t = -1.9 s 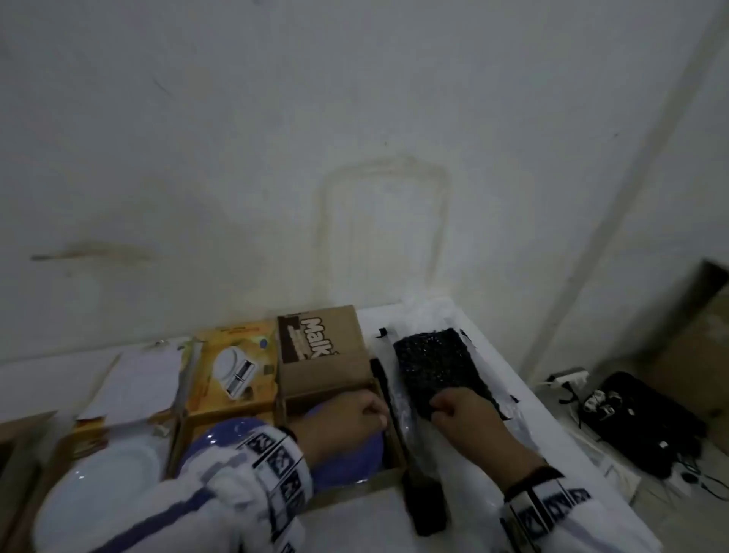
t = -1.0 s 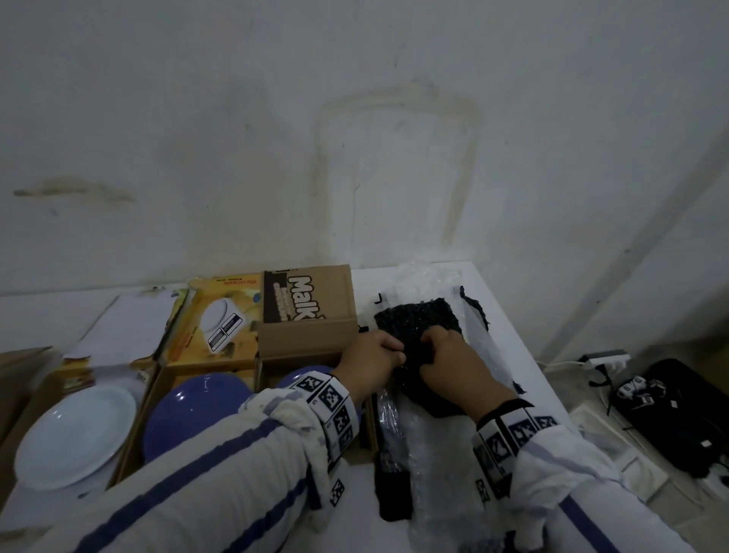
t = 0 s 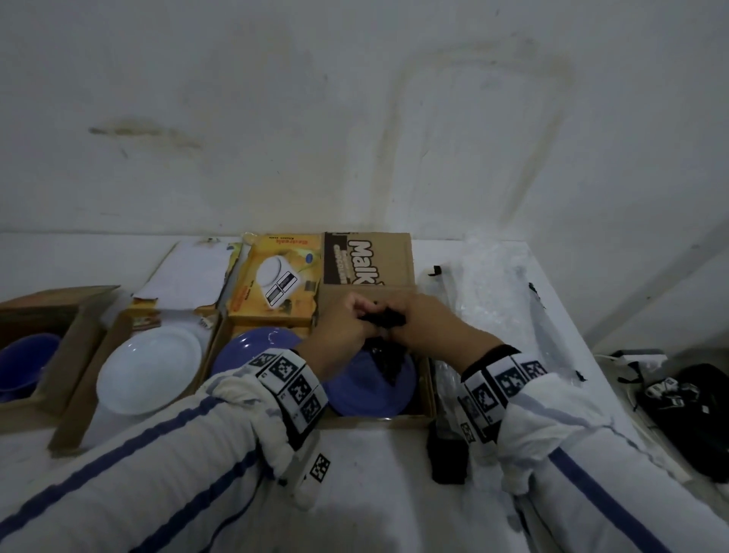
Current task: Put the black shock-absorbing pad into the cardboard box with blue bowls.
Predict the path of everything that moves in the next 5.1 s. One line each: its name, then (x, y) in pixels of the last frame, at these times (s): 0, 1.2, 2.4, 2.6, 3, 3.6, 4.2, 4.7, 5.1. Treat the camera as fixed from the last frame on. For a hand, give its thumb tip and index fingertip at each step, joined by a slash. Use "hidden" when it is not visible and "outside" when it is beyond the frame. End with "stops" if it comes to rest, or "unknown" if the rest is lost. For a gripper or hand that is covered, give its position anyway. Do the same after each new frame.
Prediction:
black shock-absorbing pad: (387, 340) hidden (412, 398) stops
clear bubble wrap strip: (490, 306) (490, 306) (490, 306) (500, 332) (497, 345) (493, 356) (391, 308) (344, 367) (314, 392)
left hand: (381, 334)/(375, 309) (356, 416)/(334, 373) (461, 351)/(459, 352) (468, 365)/(463, 366) (466, 353)/(464, 361) (480, 333)/(482, 334) (380, 279)/(385, 282) (329, 348)/(344, 328) (312, 368)/(316, 347)
right hand: (384, 329)/(371, 315) (397, 405)/(399, 387) (504, 347)/(496, 334) (495, 356)/(489, 336) (489, 355)/(483, 325) (475, 347)/(469, 316) (416, 289)/(411, 286) (354, 356)/(352, 328) (328, 388)/(331, 389)

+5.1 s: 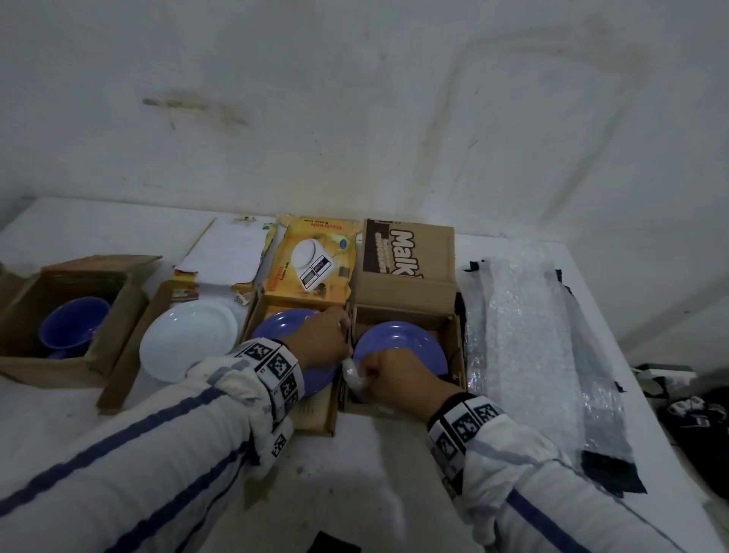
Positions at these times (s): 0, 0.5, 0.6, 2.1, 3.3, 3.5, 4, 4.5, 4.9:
clear bubble wrap strip: (355, 379) (365, 395) (367, 392) hidden (372, 393) stops
clear bubble wrap strip: (527, 342) (527, 342) (527, 342) (545, 345) (410, 316) (403, 331) (411, 334) stops
left hand: (346, 354)/(351, 334) (342, 355)/(351, 330) (340, 352)/(350, 330) (502, 373)/(492, 372) (385, 308)/(404, 289) (397, 310)/(404, 309) (361, 323)/(366, 305) (360, 327)/(368, 300) (356, 329)/(368, 302)
right hand: (362, 375)/(364, 376) (368, 379)/(363, 378) (383, 379)/(375, 371) (519, 361)/(513, 335) (430, 326)/(412, 295) (412, 323)/(408, 307) (429, 330)/(429, 325) (409, 341)/(416, 340) (413, 337)/(418, 340)

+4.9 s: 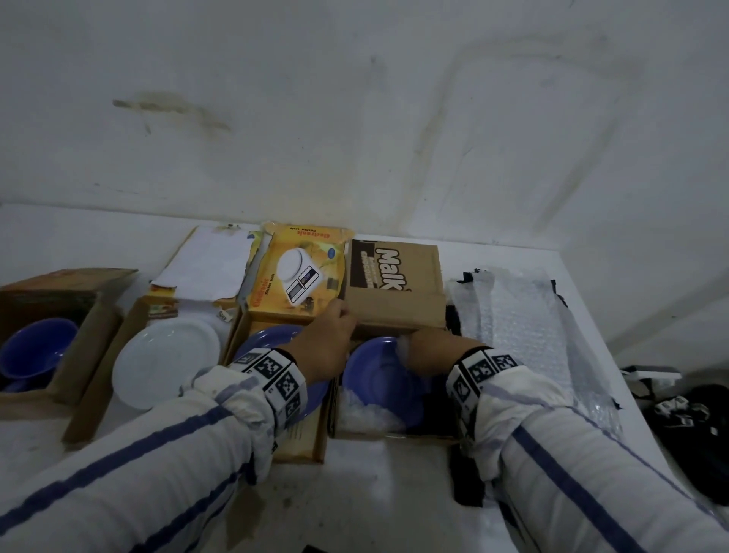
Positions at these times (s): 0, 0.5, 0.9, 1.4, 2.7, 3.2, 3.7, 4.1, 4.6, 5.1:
clear bubble wrap strip: (403, 351) (419, 353) (434, 355) stops
clear bubble wrap strip: (525, 333) (525, 333) (505, 380) (518, 382) (354, 338) (346, 338) (347, 344) (359, 345) (377, 347) (396, 348)
clear bubble wrap strip: hidden hidden hidden hidden (507, 325) (507, 325) (507, 325) (507, 325) (507, 325) (524, 381)
left hand: (346, 348)/(359, 318) (473, 360)/(476, 354) (495, 382)/(485, 386) (524, 325)/(517, 318) (333, 331)/(347, 326) (349, 349)/(342, 329) (353, 361)/(347, 335) (354, 359)/(346, 339) (418, 351)/(421, 346) (509, 390)/(495, 385)
right hand: (405, 355)/(411, 356) (522, 359)/(514, 364) (511, 366)/(495, 346) (519, 325)/(521, 336) (375, 326)/(363, 313) (360, 354)/(357, 344) (362, 348)/(352, 339) (360, 361)/(357, 357) (453, 327)/(442, 326) (522, 369)/(504, 353)

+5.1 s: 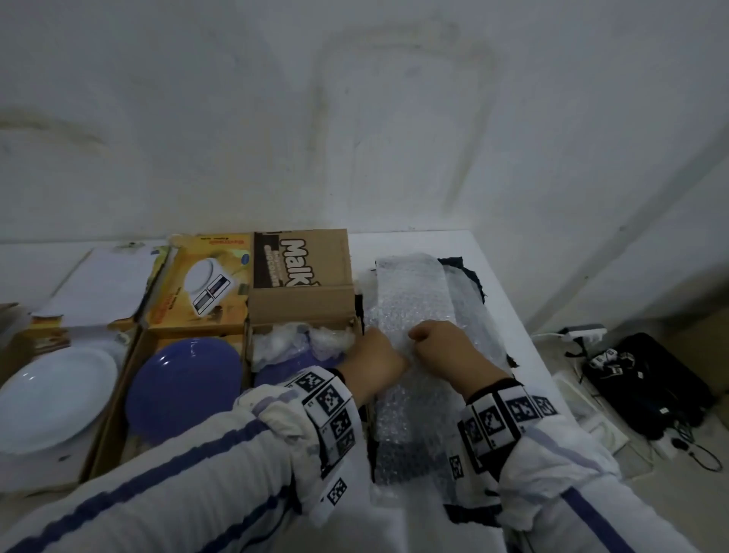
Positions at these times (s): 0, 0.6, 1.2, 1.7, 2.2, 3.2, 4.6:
clear bubble wrap strip: (413, 353) (386, 362) (293, 321) (275, 358) (264, 361) (284, 376) (281, 362)
clear bubble wrap sheet: (473, 314) (473, 314) (473, 314) (473, 314) (473, 314) (473, 314) (423, 335)
left hand: (409, 365)/(399, 363) (391, 285)/(389, 288) (304, 336)/(304, 312) (256, 345)/(250, 320) (253, 367)/(247, 330) (271, 361)/(276, 361) (369, 302)/(371, 304)
right hand: (423, 344)/(410, 331) (394, 317)/(377, 284) (325, 276)/(339, 268) (349, 337)/(347, 308) (346, 341)/(335, 324) (337, 348)/(332, 345) (447, 324)/(446, 300)

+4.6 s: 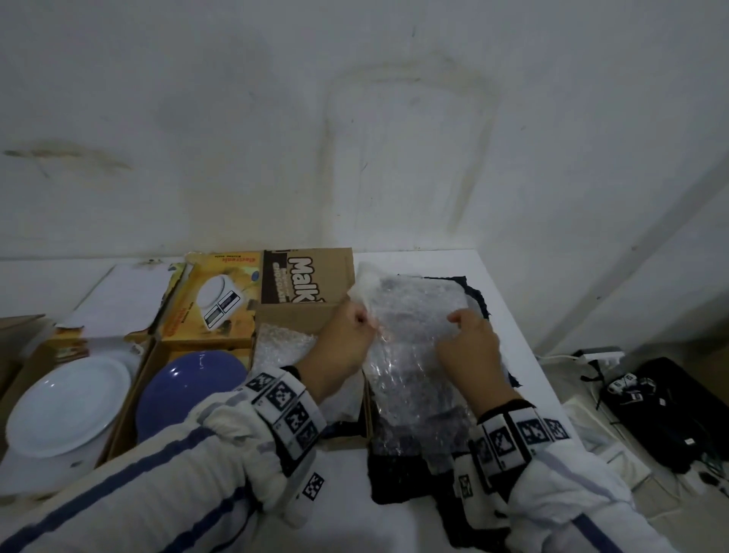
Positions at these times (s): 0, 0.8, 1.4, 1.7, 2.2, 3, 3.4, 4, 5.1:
clear bubble wrap sheet: (410, 348) (284, 305) (294, 375) (302, 383) (310, 390) (306, 389) (298, 391) (311, 391) (332, 408)
clear bubble wrap sheet: hidden (382, 346) (382, 346) (382, 346) (382, 346) (382, 346) (382, 346) (382, 346) (436, 354)
left hand: (370, 318)/(373, 321) (244, 320)/(232, 308) (269, 425)/(282, 366) (272, 427)/(296, 357) (275, 426)/(296, 364) (277, 432)/(298, 358) (266, 427)/(287, 351) (266, 431)/(293, 350) (385, 324)/(388, 349)
right hand: (448, 342)/(447, 318) (353, 311)/(366, 318) (348, 388)/(321, 341) (333, 402)/(329, 340) (343, 385)/(338, 361) (322, 409)/(321, 365) (307, 427)/(313, 359) (329, 416)/(328, 372) (410, 375)/(418, 377)

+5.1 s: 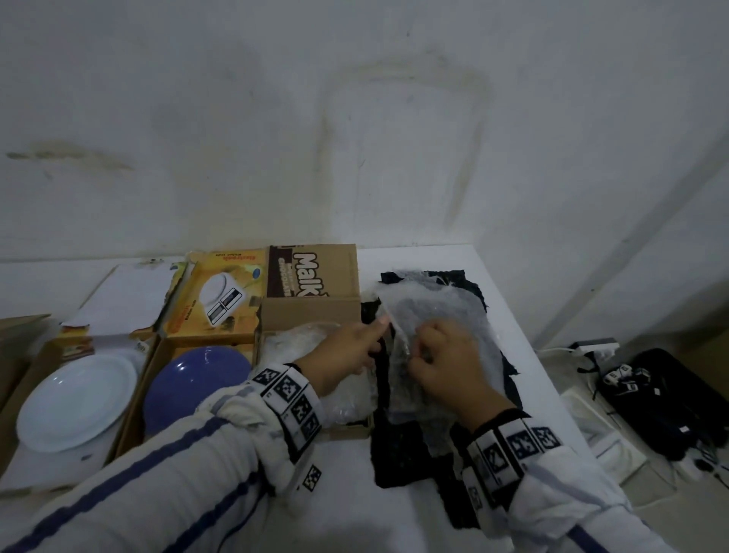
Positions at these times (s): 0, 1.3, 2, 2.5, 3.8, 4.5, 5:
clear bubble wrap sheet: (435, 336) (296, 339) (306, 376) (304, 380) (305, 391) (315, 384) (300, 382)
left hand: (385, 314)/(388, 339) (243, 295)/(240, 294) (283, 366)/(278, 340) (279, 411)/(288, 348) (290, 427)/(311, 343) (296, 424)/(314, 351) (261, 410)/(279, 356)
right hand: (410, 363)/(418, 365) (350, 300)/(356, 295) (349, 342)/(352, 337) (338, 386)/(340, 338) (324, 380)/(311, 341) (346, 381)/(340, 358) (348, 384)/(344, 360)

